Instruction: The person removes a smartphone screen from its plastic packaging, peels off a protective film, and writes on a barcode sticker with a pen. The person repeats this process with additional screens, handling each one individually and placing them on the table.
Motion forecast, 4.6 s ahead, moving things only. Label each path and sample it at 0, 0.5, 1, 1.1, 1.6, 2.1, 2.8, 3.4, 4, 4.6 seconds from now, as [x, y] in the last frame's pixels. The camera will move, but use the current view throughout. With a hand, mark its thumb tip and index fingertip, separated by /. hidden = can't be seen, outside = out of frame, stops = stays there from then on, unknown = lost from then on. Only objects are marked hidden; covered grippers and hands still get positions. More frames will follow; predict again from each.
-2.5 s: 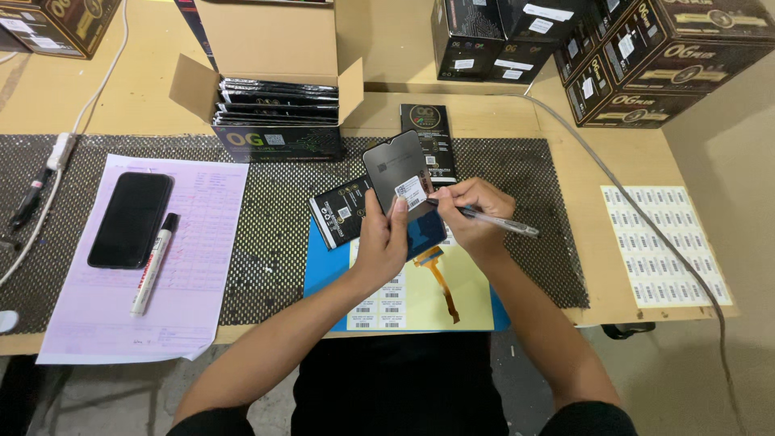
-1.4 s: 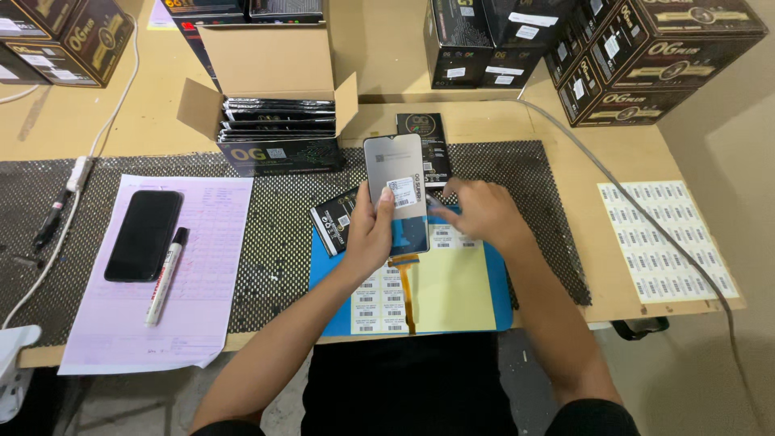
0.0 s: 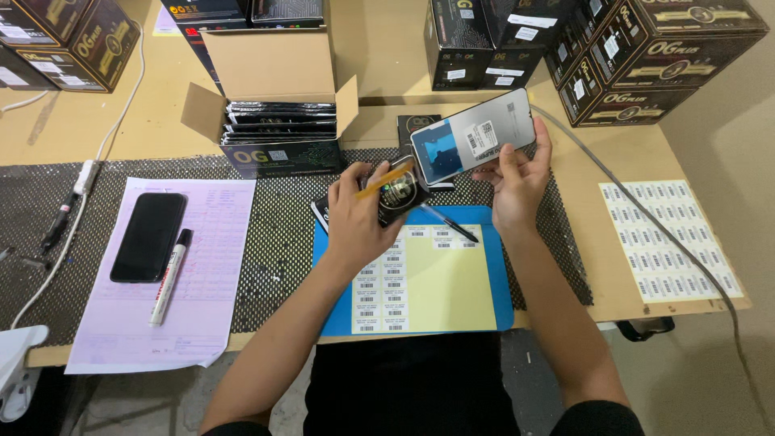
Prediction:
phone screen with orange flex cable: [473, 136] [474, 137] [457, 146] [463, 145] [483, 152] [455, 152] hidden hidden hidden hidden
black OG plastic pouch: [383, 197] [369, 198] [363, 196] [362, 197] [369, 206] [368, 202] [391, 183] [287, 109] hidden hidden
open OG cardboard box of pouches: [280, 127] [280, 127] [280, 127] [280, 127] [280, 127] [280, 127] [280, 127] [280, 127] [282, 126] [322, 167]
left hand: [409, 213]/[385, 163] [393, 204]/[379, 161] [399, 197]/[358, 153] [406, 207]/[363, 153] [412, 225]/[392, 160] [424, 218]/[381, 152] [390, 191]/[368, 143] [265, 114]/[279, 96] [311, 169]/[311, 119] [349, 210]/[353, 170]
right hand: [511, 147]/[540, 121] [513, 149]/[546, 121] [497, 157]/[528, 129] [505, 154]/[537, 126] [527, 151]/[554, 122] [489, 156]/[517, 125] [424, 198]/[431, 179] [443, 192]/[436, 172] [428, 199]/[417, 187] [433, 195]/[426, 185]

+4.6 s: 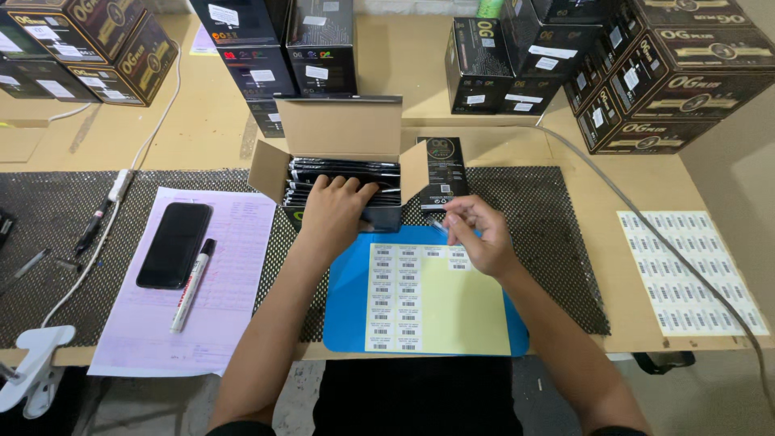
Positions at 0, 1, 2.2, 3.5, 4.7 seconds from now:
black OG plastic pouch: [444, 172] [447, 177] [416, 268] [421, 236] [421, 279]
phone screen with orange flex cable: hidden hidden hidden [479, 192] [520, 200]
left hand: [367, 228]/[372, 189] [390, 214]/[367, 158] [445, 278]/[369, 202] [437, 263]/[428, 201] [450, 270]/[426, 194]
right hand: [451, 218]/[444, 208] [455, 200]/[474, 192] [402, 295]/[423, 269] [532, 174]/[523, 173] [582, 171]/[569, 178]

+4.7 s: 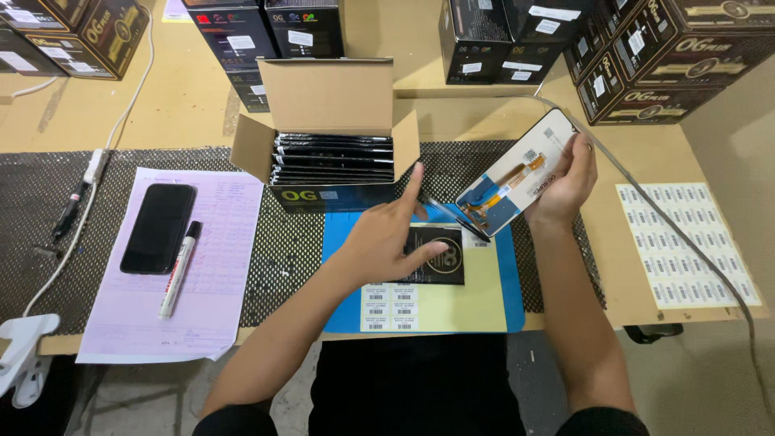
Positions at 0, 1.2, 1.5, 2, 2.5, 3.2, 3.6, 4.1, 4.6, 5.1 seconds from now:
phone screen with orange flex cable: [518, 172] [437, 159] [446, 153] [446, 148] [453, 146] [459, 138] [459, 140] [463, 137] [464, 138] [454, 142]
left hand: [446, 245]/[421, 167] [396, 187]/[395, 153] [342, 78]/[301, 56] [354, 80]/[327, 55] [442, 218]/[442, 210] [445, 220]/[449, 211] [448, 226]/[451, 210] [439, 218]/[450, 215] [435, 217]/[450, 240] [443, 225]/[451, 221]
right hand: [583, 139]/[569, 147] [454, 204]/[445, 196] [458, 199]/[451, 199] [459, 196]/[451, 194] [459, 195]/[449, 187] [464, 187]/[455, 185] [467, 188]/[457, 187] [467, 188]/[458, 187] [470, 186]/[460, 187] [466, 191]/[455, 193]

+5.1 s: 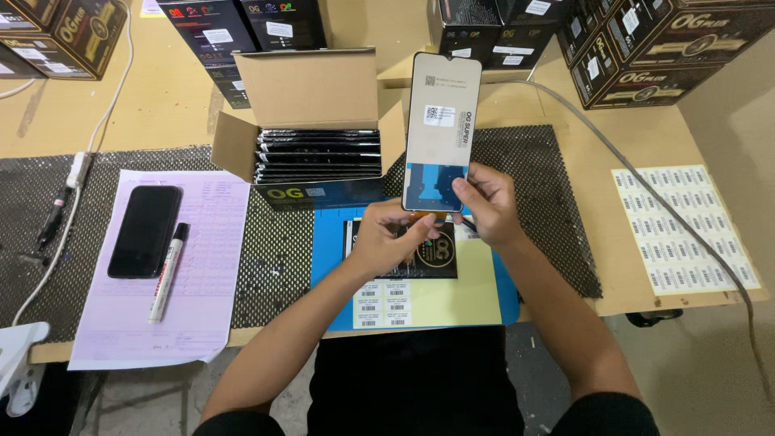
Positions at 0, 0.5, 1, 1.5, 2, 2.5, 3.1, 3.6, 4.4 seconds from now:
phone screen with orange flex cable: [442, 132] [442, 131] [510, 93] [529, 86] [491, 103] [440, 143] [439, 181] [441, 169] [444, 148]
left hand: [434, 218]/[441, 214] [435, 220]/[438, 205] [446, 225]/[451, 195] [457, 248]/[460, 216] [452, 243]/[454, 235] [431, 219]/[452, 236] [445, 236]/[456, 238] [376, 207]/[405, 192] [408, 186]/[408, 169]
right hand: [456, 182]/[446, 184] [451, 184]/[440, 183] [505, 149]/[493, 155] [527, 132]/[514, 134] [491, 151]/[482, 164] [458, 188]/[448, 190] [464, 208]/[453, 213] [464, 171]/[487, 133] [516, 131]/[514, 129]

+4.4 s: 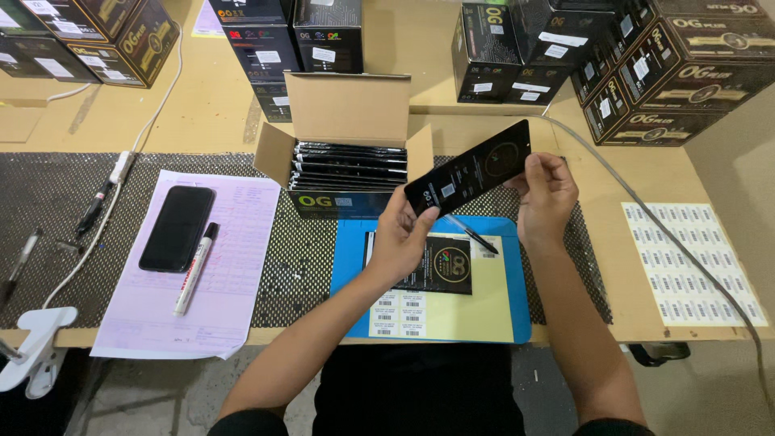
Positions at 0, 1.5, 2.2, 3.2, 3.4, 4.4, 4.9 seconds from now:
phone screen with orange flex cable: [467, 171] [485, 195] [454, 167] [415, 130] [417, 127] [442, 144] [433, 137]
clear printed protective film: [467, 171] [485, 195] [459, 177] [442, 191] [454, 198] [445, 228] [439, 226]
left hand: [434, 202]/[435, 186] [460, 241]/[461, 214] [428, 219]/[425, 189] [403, 198]/[382, 163] [409, 200]/[379, 152] [409, 212]/[400, 172] [408, 198]/[396, 169]
right hand: [534, 160]/[531, 158] [553, 171]/[554, 172] [487, 188]/[496, 192] [510, 204]/[512, 203] [531, 188]/[527, 192] [516, 227]/[515, 226] [495, 234]/[499, 236]

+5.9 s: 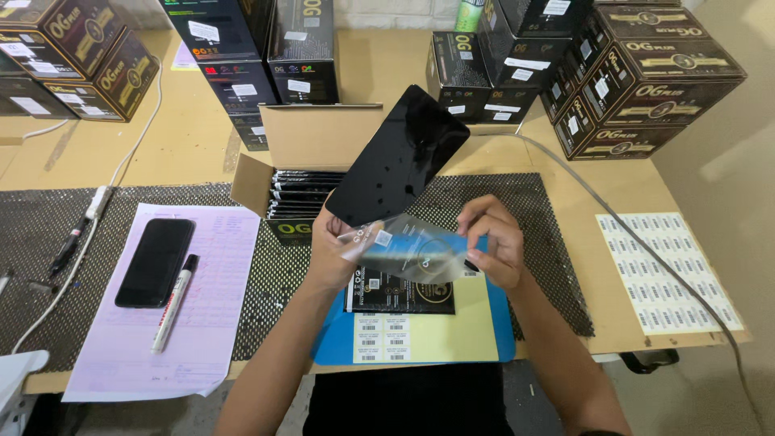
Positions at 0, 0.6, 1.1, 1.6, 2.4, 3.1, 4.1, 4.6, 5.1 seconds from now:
phone screen with orange flex cable: [398, 160] [418, 187] [438, 236] [429, 230] [443, 211] [421, 173] [404, 165] [441, 223] [442, 224]
clear printed protective film: [412, 249] [441, 201] [437, 219] [429, 220] [445, 211] [442, 233] [428, 235] [437, 214] [441, 216]
left hand: [383, 228]/[361, 194] [397, 229]/[380, 174] [392, 221]/[406, 226] [377, 202]/[397, 214] [383, 216]/[397, 205] [394, 232]/[373, 176] [382, 222]/[355, 168] [400, 230]/[404, 210] [394, 220]/[406, 222]
right hand: [468, 252]/[472, 250] [510, 188]/[508, 199] [501, 189]/[494, 190] [495, 206]/[499, 217] [503, 205]/[506, 208] [510, 220]/[512, 217] [497, 238]/[497, 238] [500, 189]/[498, 195] [502, 189]/[501, 196]

